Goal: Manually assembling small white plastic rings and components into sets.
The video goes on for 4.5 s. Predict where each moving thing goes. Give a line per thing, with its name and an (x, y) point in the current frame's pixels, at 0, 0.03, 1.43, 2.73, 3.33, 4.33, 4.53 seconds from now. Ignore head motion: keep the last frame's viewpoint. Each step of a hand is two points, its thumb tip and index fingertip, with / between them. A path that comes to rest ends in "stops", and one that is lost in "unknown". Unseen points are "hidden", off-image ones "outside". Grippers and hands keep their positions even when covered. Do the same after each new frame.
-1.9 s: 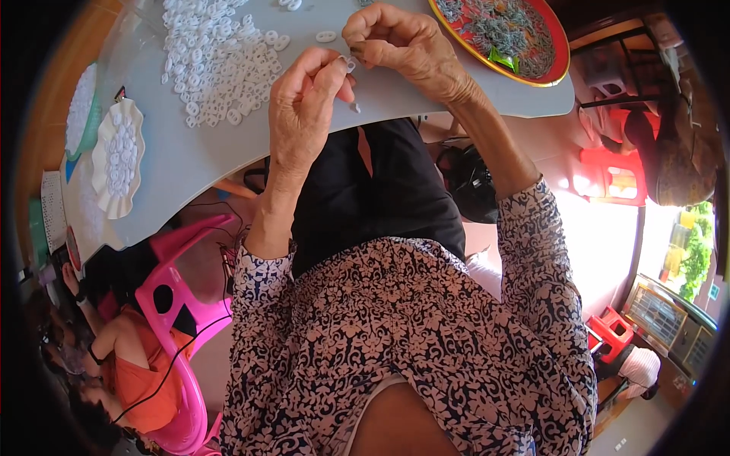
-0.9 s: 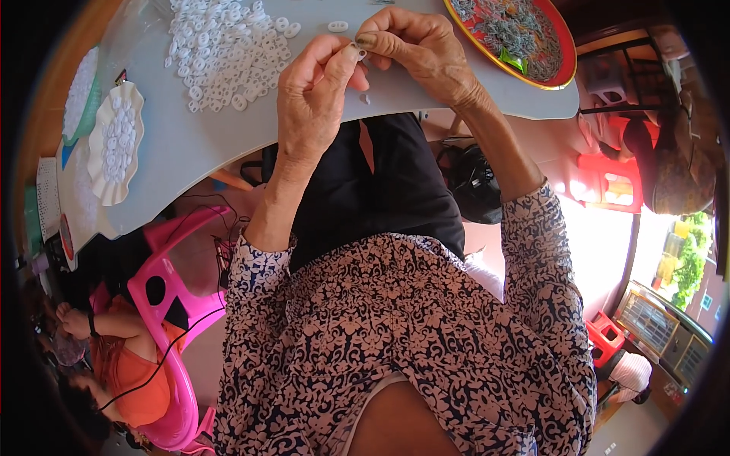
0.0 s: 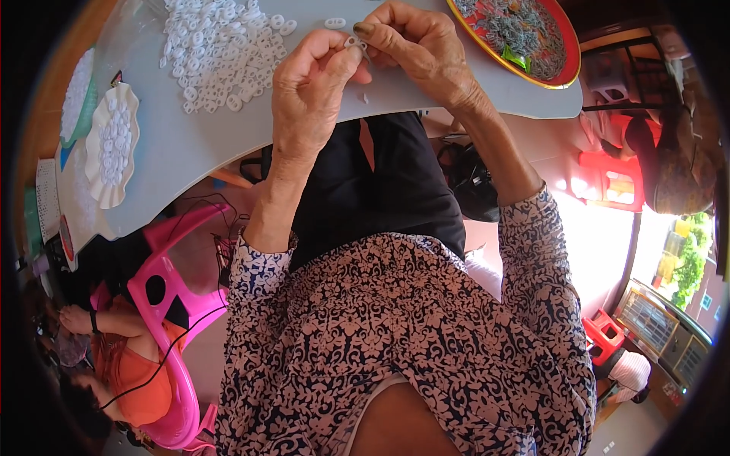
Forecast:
white plastic two-hole insert: (355, 43) (354, 42) (381, 9) (366, 28) hidden (365, 33) (365, 39)
white oval plastic shell: (334, 23) (334, 23) (350, 23) (367, 15) (368, 15) (365, 23) (365, 28)
left hand: (358, 50)/(360, 53) (359, 48)/(361, 52) (346, 29)/(346, 16) (347, 15)/(356, 9) (353, 12)/(360, 28) (351, 20)/(351, 33) (352, 23)/(353, 34)
right hand: (361, 32)/(361, 42) (361, 31)/(362, 42) (383, 13)/(370, 4) (375, 21)/outside (375, 23)/(369, 2) (368, 35)/(363, 3) (362, 44)/(360, 17)

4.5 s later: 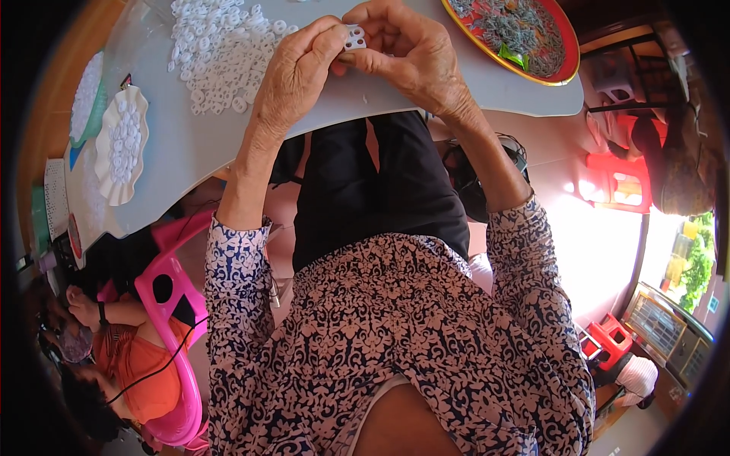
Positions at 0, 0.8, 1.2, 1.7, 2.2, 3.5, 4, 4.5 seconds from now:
white oval plastic shell: (355, 33) (356, 55) (356, 56) (357, 52) hidden hidden hidden hidden
white oval plastic shell: hidden hidden hidden outside outside (320, 6) (313, 4) (313, 4)
white oval plastic shell: hidden hidden hidden hidden outside outside (299, 17) hidden
left hand: (342, 29)/(346, 39) (339, 51)/(345, 49) (345, 55)/(346, 60) (344, 45)/(346, 59) (335, 47)/(344, 61) (312, 33)/(326, 58) (221, 48)/(259, 49) (243, 42)/(279, 49)
right hand: (351, 48)/(350, 23) (346, 73)/(351, 49) (350, 69)/(358, 54) (361, 41)/(353, 41) outside outside (327, 9)/(323, 10) (330, 37)/(332, 29)

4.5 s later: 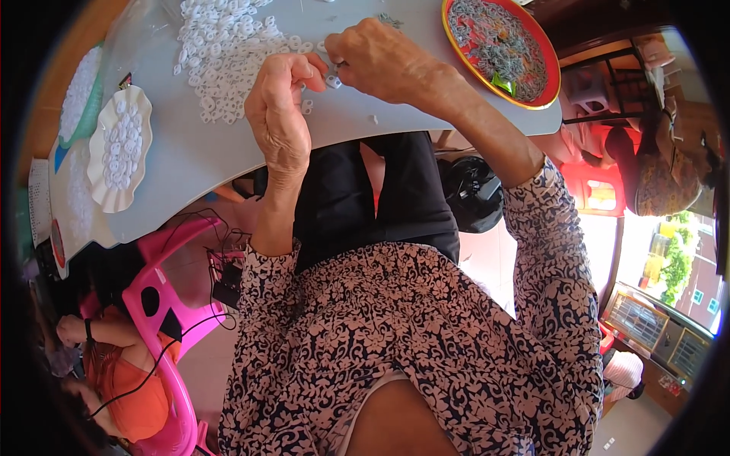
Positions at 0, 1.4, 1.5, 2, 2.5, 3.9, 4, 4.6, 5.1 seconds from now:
white plastic two-hole insert: (333, 81) (341, 50) (343, 52) (344, 67) (339, 76) (335, 70) (336, 70) (333, 70) (358, 70)
left hand: (276, 67)/(306, 77) (339, 59)/(338, 53) (341, 57)/(341, 55) (329, 60)/(347, 72) (330, 79)/(343, 76) (325, 72)/(341, 69) (326, 73)/(342, 70) (325, 72)/(339, 71) (353, 71)/(360, 70)
right hand: (345, 66)/(347, 59) (353, 51)/(344, 50) (353, 48)/(343, 48) (359, 50)/(345, 49) (349, 16)/(351, 16) (355, 0)/outside outside (351, 6)/(354, 3) (375, 62)/(366, 47)

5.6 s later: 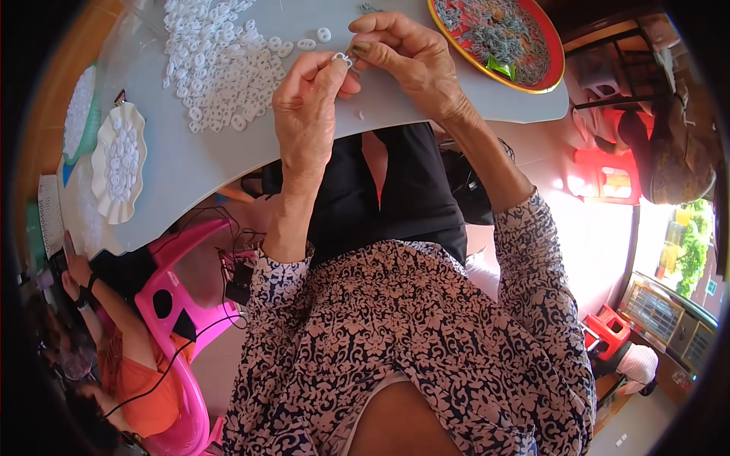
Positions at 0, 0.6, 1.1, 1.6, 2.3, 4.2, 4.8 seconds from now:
white plastic two-hole insert: (343, 59) (348, 58) (353, 54) (356, 61) (358, 55) (371, 42) (372, 45)
white oval plastic shell: (324, 34) (324, 34) (324, 34) (324, 34) (324, 34) (375, 30) (374, 34)
left hand: (340, 62)/(347, 61) (345, 59)/(350, 61) (357, 58)/(361, 61) (355, 64)/(362, 65) (327, 44)/(329, 50) (359, 25)/(364, 21) (365, 26)/(357, 49)
right hand: (363, 47)/(352, 29) (363, 50)/(353, 45) (359, 45)/(358, 54) (361, 46)/(358, 56) (361, 50)/(355, 54) (378, 43)/(378, 17) (366, 54)/(366, 28)

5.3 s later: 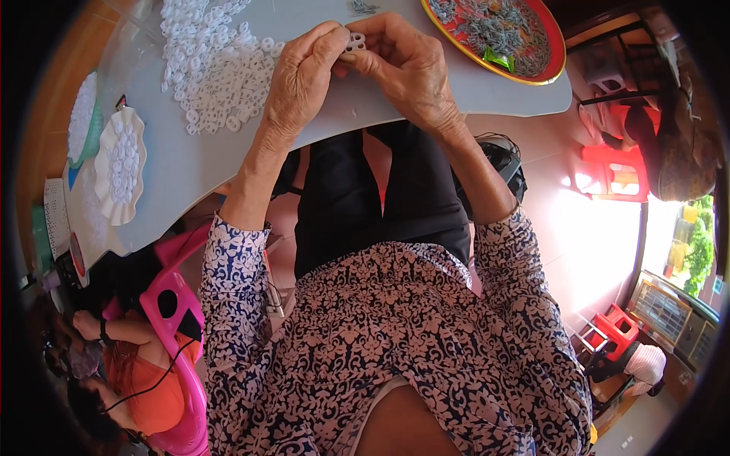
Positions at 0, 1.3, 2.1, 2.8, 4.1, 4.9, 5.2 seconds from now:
white plastic two-hole insert: hidden hidden (306, 82) (306, 82) (307, 84) (315, 70) (325, 72)
left hand: (345, 29)/(345, 53) (360, 36)/(361, 53) (343, 77)/(356, 94) (372, 91)/(374, 104) (376, 142)/(372, 141) (318, 73)/(326, 81) (325, 72)/(337, 82)
right hand: (346, 54)/(352, 37) (375, 37)/(366, 38) (312, 32)/(308, 25) (369, 14)/(365, 10) (327, 86)/(324, 75) (338, 72)/(330, 68) (345, 63)/(337, 56)

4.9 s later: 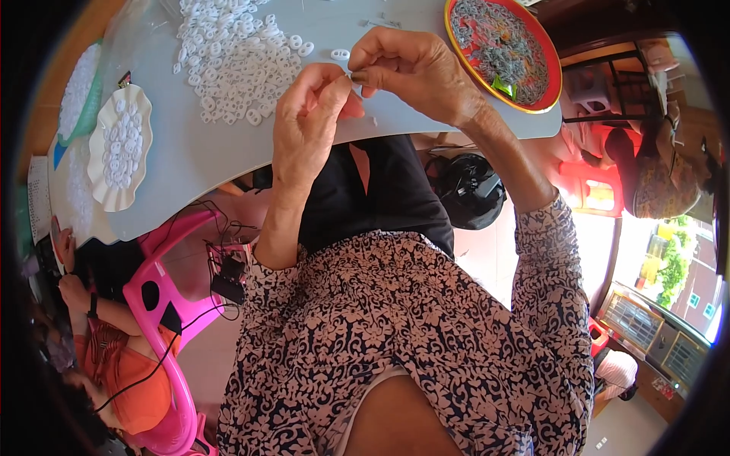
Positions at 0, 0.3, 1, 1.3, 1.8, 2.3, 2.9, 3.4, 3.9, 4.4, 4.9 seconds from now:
white plastic two-hole insert: (350, 76) (358, 80) (347, 76) (348, 76) (358, 78) (365, 75) (369, 78) (367, 79) (367, 77) (366, 69) (371, 70)
left hand: (345, 78)/(349, 85) (351, 77)/(358, 87) (344, 78)/(350, 83) (348, 80)/(351, 86) (349, 76)/(356, 81) (358, 75)/(361, 82) (365, 78)/(365, 83) (366, 79)/(370, 82) (367, 78)/(367, 82) (366, 74)/(371, 77) (328, 52)/(339, 39)
right hand: (362, 79)/(355, 73) (369, 71)/(362, 63) (397, 58)/(396, 56) (396, 57)/(398, 57) (375, 70)/(368, 67) (377, 67)/(371, 54) (379, 72)/(377, 53) (376, 69)/(370, 73) (379, 64)/(373, 70) (374, 63)/(374, 73) (372, 68)/(368, 67)

